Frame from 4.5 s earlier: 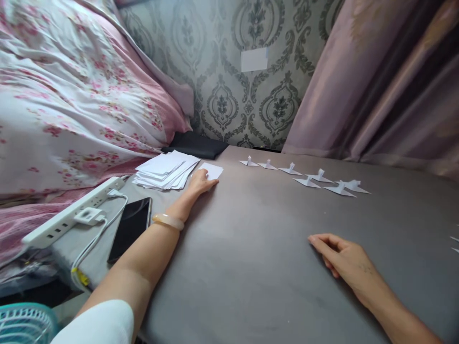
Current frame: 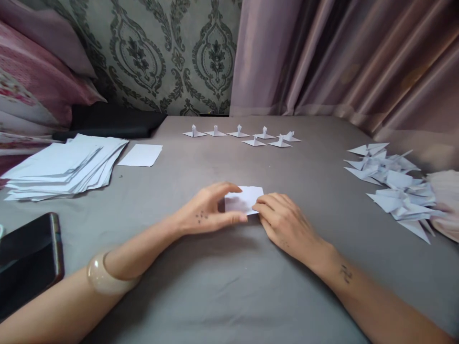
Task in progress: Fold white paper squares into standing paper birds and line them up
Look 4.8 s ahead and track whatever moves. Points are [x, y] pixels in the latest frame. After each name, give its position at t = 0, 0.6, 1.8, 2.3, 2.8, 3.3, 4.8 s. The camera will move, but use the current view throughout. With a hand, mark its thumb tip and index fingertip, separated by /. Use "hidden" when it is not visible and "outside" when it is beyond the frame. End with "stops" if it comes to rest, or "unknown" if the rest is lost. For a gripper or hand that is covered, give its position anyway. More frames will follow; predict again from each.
left hand: [243, 213]/[241, 193] [234, 200]/[226, 210] [231, 193]/[225, 203] [230, 192]/[224, 203] [230, 193]/[224, 203] [230, 194]/[224, 203] [221, 221]/[226, 222]
right hand: [263, 212]/[254, 213] [261, 202]/[264, 210] [263, 195]/[271, 205] [263, 194]/[270, 205] [262, 195]/[270, 205] [263, 196]/[270, 205] [246, 228]/[233, 207]

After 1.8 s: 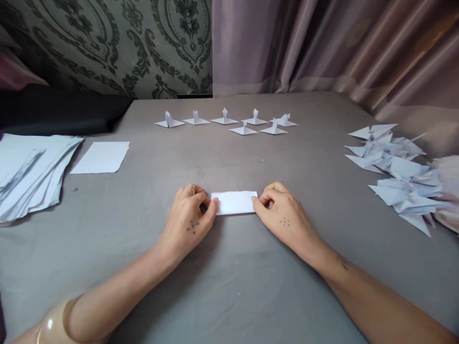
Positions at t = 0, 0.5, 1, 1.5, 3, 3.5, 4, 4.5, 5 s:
white paper square: [235, 203] [235, 202] [234, 202] [234, 202] [233, 205] [233, 206] [237, 207] [244, 205] [252, 207]
left hand: [217, 201]/[211, 213] [216, 200]/[210, 213] [216, 200]/[210, 213] [216, 202]/[210, 213] [207, 238]/[213, 235] [200, 233]/[210, 236] [230, 225]/[225, 218] [238, 216]/[232, 212] [244, 207]/[244, 211]
right hand: [256, 199]/[264, 211] [255, 198]/[264, 210] [254, 199]/[264, 210] [255, 199]/[264, 210] [236, 244]/[220, 219] [238, 249]/[228, 220] [265, 237]/[260, 239] [283, 198]/[273, 198] [258, 218]/[251, 213]

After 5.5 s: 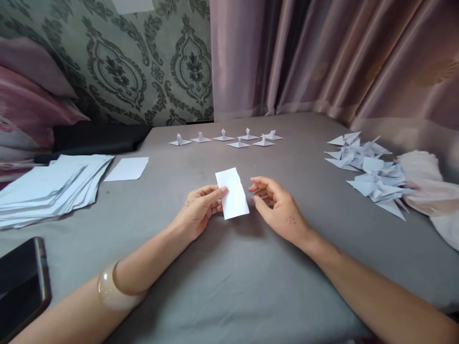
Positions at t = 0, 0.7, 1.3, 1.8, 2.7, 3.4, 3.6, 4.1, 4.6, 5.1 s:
white paper square: [232, 193] [240, 200] [239, 193] stops
left hand: [230, 189]/[227, 191] [224, 214]/[241, 206] [232, 193]/[229, 206] [232, 192]/[228, 201] [232, 193]/[227, 201] [233, 195]/[237, 199] [233, 198]/[238, 197] [229, 201]/[237, 195] [227, 202]/[237, 202] [222, 209]/[230, 214]
right hand: [255, 194]/[249, 184] [255, 207]/[241, 206] [247, 193]/[249, 204] [245, 191]/[252, 202] [244, 192]/[254, 202] [244, 192]/[238, 193] [245, 193]/[239, 195] [238, 200]/[241, 195] [250, 200]/[242, 194] [239, 201]/[244, 197]

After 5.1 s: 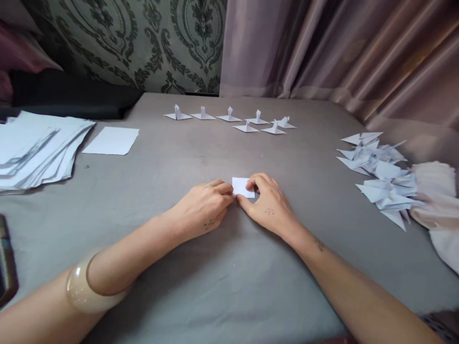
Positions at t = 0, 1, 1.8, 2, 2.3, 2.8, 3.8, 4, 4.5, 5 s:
left hand: [225, 202]/[231, 207] [237, 195]/[232, 197] [231, 192]/[229, 193] [231, 191]/[227, 193] [228, 188]/[228, 193] [227, 184]/[226, 190] [229, 182]/[224, 188] [229, 182]/[223, 188] [228, 183]/[229, 184] [227, 185]/[237, 188]
right hand: [244, 195]/[249, 191] [263, 194]/[255, 184] [251, 195]/[247, 190] [250, 194]/[247, 193] [251, 190]/[247, 193] [250, 188]/[250, 195] [252, 186]/[250, 193] [251, 185]/[250, 192] [249, 186]/[254, 188] [252, 178]/[250, 176]

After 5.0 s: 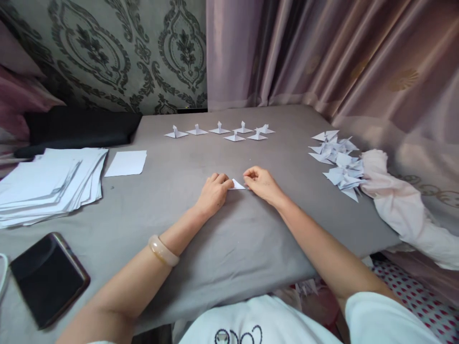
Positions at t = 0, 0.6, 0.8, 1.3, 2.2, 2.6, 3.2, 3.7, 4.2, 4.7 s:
white paper square: [237, 185] [231, 184] [231, 184] [231, 184] [233, 185] [232, 184] [223, 168] [221, 170] [218, 175] [223, 179]
left hand: [226, 187]/[234, 188] [219, 187]/[222, 188] [215, 187]/[219, 188] [225, 188]/[224, 189] [224, 187]/[222, 188] [226, 189]/[227, 185] [223, 163]/[218, 166] [218, 160]/[216, 164] [216, 159]/[217, 169] [223, 160]/[223, 171]
right hand: [244, 179]/[243, 178] [228, 187]/[235, 181] [226, 187]/[236, 181] [230, 188]/[234, 182] [243, 191]/[241, 186] [240, 189]/[238, 185] [231, 174]/[220, 174] [232, 181]/[218, 176] [229, 173]/[229, 172] [227, 173]/[226, 173]

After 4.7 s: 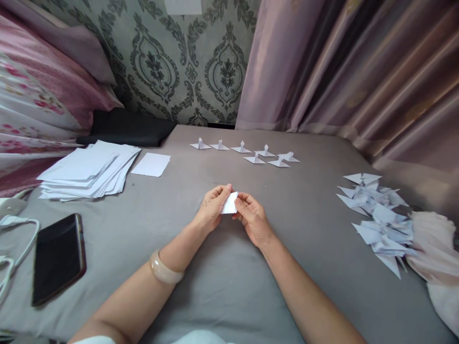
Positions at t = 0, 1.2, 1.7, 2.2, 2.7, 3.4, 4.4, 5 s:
white paper square: [230, 204] [230, 204] [229, 204] [236, 206] [246, 200] [244, 203] [234, 197] [234, 198]
left hand: [235, 185]/[233, 195] [234, 186]/[232, 195] [232, 185]/[231, 194] [234, 188]/[239, 193] [251, 210]/[246, 195] [250, 209]/[247, 197] [235, 192]/[234, 194] [231, 192]/[226, 187]
right hand: [236, 201]/[235, 198] [235, 201]/[234, 197] [235, 202]/[234, 198] [237, 207]/[235, 197] [246, 202]/[243, 198] [246, 203]/[244, 202] [243, 199]/[249, 190] [248, 198]/[254, 186]

